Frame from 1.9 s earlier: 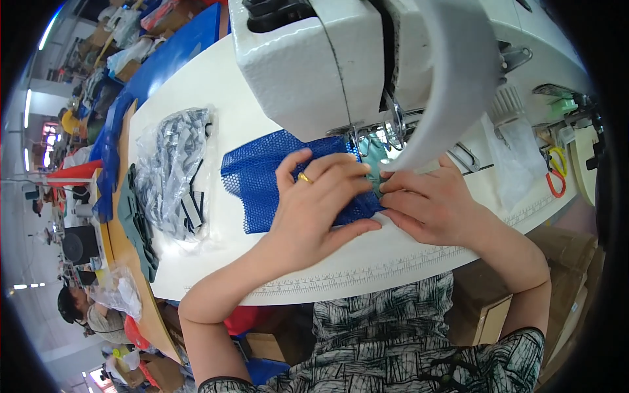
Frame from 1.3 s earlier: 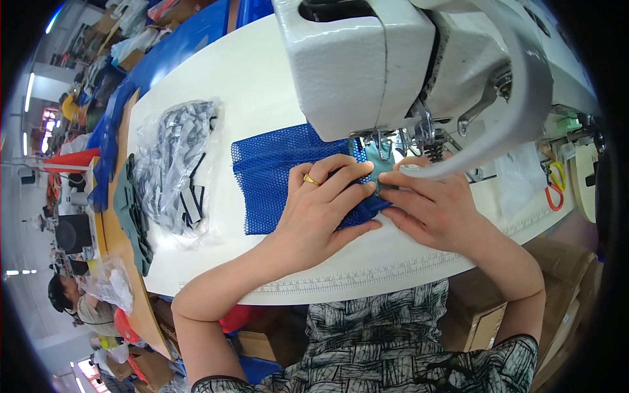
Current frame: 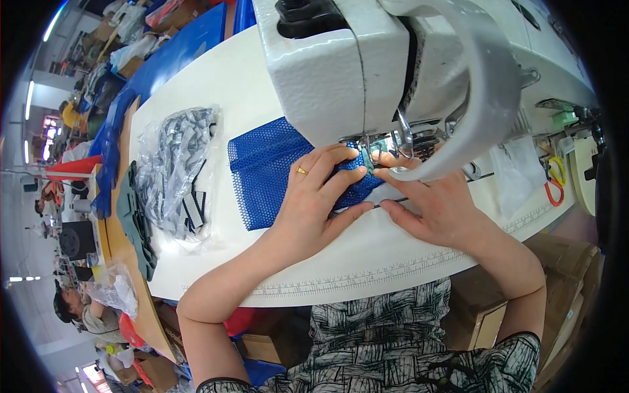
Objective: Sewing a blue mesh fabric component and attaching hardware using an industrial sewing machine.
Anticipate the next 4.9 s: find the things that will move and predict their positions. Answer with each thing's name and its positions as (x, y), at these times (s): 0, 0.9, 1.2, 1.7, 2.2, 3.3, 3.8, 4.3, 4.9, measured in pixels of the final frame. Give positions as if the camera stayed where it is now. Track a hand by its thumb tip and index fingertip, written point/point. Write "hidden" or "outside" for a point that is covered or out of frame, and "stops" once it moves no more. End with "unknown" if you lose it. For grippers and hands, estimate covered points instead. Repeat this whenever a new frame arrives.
blue mesh pouch with green trim: (285, 169) (284, 162) (283, 159) (282, 162) (277, 156) (278, 152) (275, 150) (260, 154) (277, 169)
left hand: (364, 209)/(362, 171) (363, 205)/(356, 159) (366, 205)/(353, 157) (359, 195)/(358, 168) (358, 195)/(358, 163) (360, 191)/(351, 156) (359, 190)/(347, 151) (323, 206)/(313, 183) (322, 201)/(316, 182)
right hand: (391, 206)/(383, 176) (390, 199)/(383, 163) (391, 197)/(384, 161) (392, 195)/(383, 164) (392, 197)/(383, 172) (391, 192)/(390, 168) (391, 193)/(390, 168) (396, 189)/(390, 155) (363, 180)/(364, 148)

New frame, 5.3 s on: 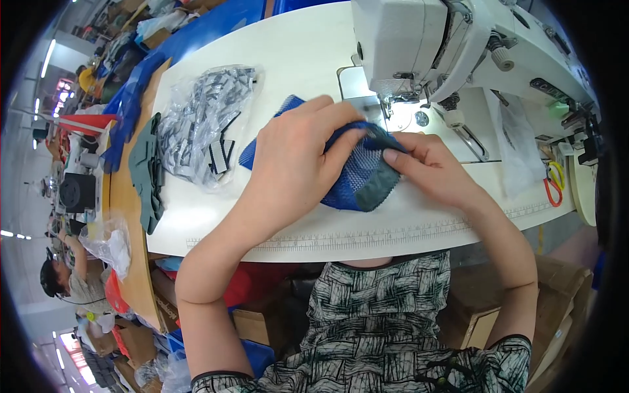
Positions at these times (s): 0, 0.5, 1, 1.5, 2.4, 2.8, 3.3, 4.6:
blue mesh pouch with green trim: (349, 169) (332, 215) (381, 288) (399, 292) (401, 283) (393, 292) (391, 295) (400, 265)
metal thread snips: (469, 140) (469, 140) (469, 140) (469, 140) (469, 140) (469, 140) (469, 140) (487, 165)
left hand: (347, 133)/(352, 123) (342, 141)/(333, 125) (398, 256)/(384, 243) (409, 262)/(398, 250) (389, 227)/(366, 244) (409, 254)/(386, 237) (410, 252)/(404, 250) (402, 225)/(390, 219)
right hand: (383, 161)/(376, 153) (383, 227)/(374, 208) (427, 272)/(421, 260) (433, 282)/(429, 272) (467, 266)/(468, 269) (469, 272)/(463, 274) (453, 271)/(465, 279) (487, 159)/(483, 153)

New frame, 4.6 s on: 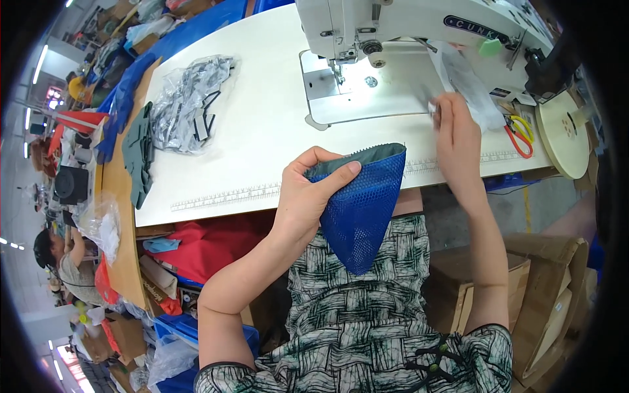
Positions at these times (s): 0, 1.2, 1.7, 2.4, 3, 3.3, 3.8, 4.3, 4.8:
blue mesh pouch with green trim: (361, 204) (361, 205) (361, 204) (363, 202) (361, 202) (361, 202) (363, 208) (353, 216) (337, 192)
metal thread snips: (433, 108) (395, 168) (386, 169) (399, 166) (398, 166) (397, 166) (429, 149) (403, 179) (400, 155)
left hand: (356, 164)/(346, 162) (364, 169)/(354, 152) (364, 168)/(359, 157) (356, 159)/(351, 162) (351, 158)/(348, 161) (353, 160)/(348, 163) (359, 170)/(354, 168) (362, 193)/(359, 152) (319, 136)/(322, 156)
right hand: (437, 108)/(434, 105) (391, 179)/(398, 148) (388, 181)/(391, 158) (396, 177)/(403, 153) (395, 177)/(402, 153) (395, 177)/(402, 152) (433, 149)/(418, 140) (389, 190)/(394, 183) (380, 168)/(375, 172)

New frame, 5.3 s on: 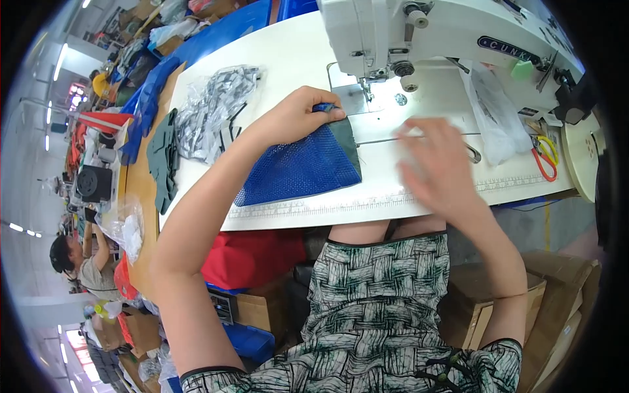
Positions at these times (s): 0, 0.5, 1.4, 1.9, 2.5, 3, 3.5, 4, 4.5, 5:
blue mesh pouch with green trim: (305, 165) (323, 151) (298, 134) (290, 136) (299, 126) (302, 120) (303, 119) (306, 120) (307, 115) (306, 107)
left hand: (343, 117)/(341, 114) (366, 106)/(351, 99) (356, 140)/(359, 126) (352, 137)/(357, 118) (356, 120)/(364, 99) (364, 123)/(365, 109) (351, 134)/(360, 132) (348, 151)/(374, 130) (355, 146)/(376, 122) (351, 134)/(373, 119)
right hand: (407, 165)/(402, 137) (387, 174)/(380, 163) (371, 183)/(372, 171) (380, 180)/(373, 165) (390, 168)/(381, 152) (388, 166)/(381, 151) (389, 167)/(385, 150) (389, 162)/(389, 153) (394, 159)/(389, 141) (392, 156)/(385, 132)

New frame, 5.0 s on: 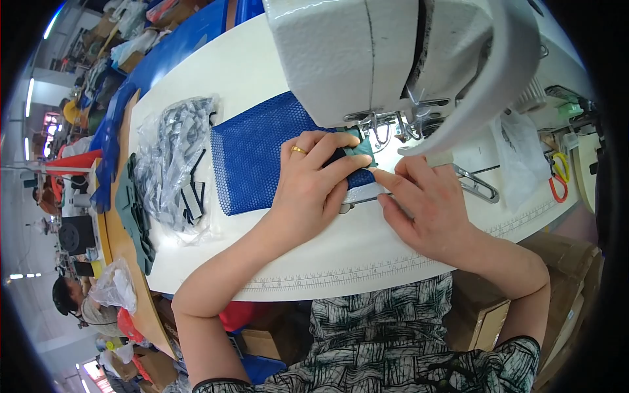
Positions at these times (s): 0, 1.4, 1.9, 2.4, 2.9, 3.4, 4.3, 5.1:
blue mesh pouch with green trim: (275, 152) (265, 135) (275, 194) (294, 195) (283, 209) (293, 238) (288, 205) (297, 197)
left hand: (337, 179)/(364, 160) (331, 147)/(340, 136) (299, 248)/(302, 268) (249, 186)/(222, 170) (275, 161)/(293, 139) (283, 279)/(284, 166) (347, 200)/(357, 152) (337, 191)/(347, 176)
right hand: (390, 202)/(380, 176) (389, 180)/(381, 147) (396, 168)/(394, 161) (371, 196)/(366, 177) (361, 211)/(351, 179) (355, 236)/(369, 224) (371, 235)/(369, 201) (389, 222)/(394, 193)

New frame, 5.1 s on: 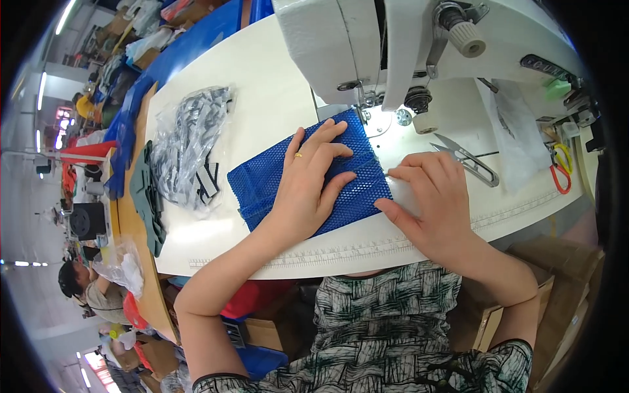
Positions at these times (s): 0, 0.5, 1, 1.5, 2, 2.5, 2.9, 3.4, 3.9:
left hand: (342, 173)/(352, 159) (340, 173)/(354, 155) (346, 176)/(363, 164) (347, 173)/(362, 160) (349, 177)/(360, 165) (353, 163)/(356, 139) (354, 149)/(354, 125) (355, 155)/(371, 146) (350, 148)/(350, 144)
right hand: (392, 203)/(396, 174) (382, 221)/(388, 208) (391, 220)/(398, 208) (408, 230)/(394, 203) (406, 232)/(394, 207) (404, 232)/(394, 212) (401, 220)/(395, 191) (395, 215)/(393, 187) (389, 203)/(391, 175)

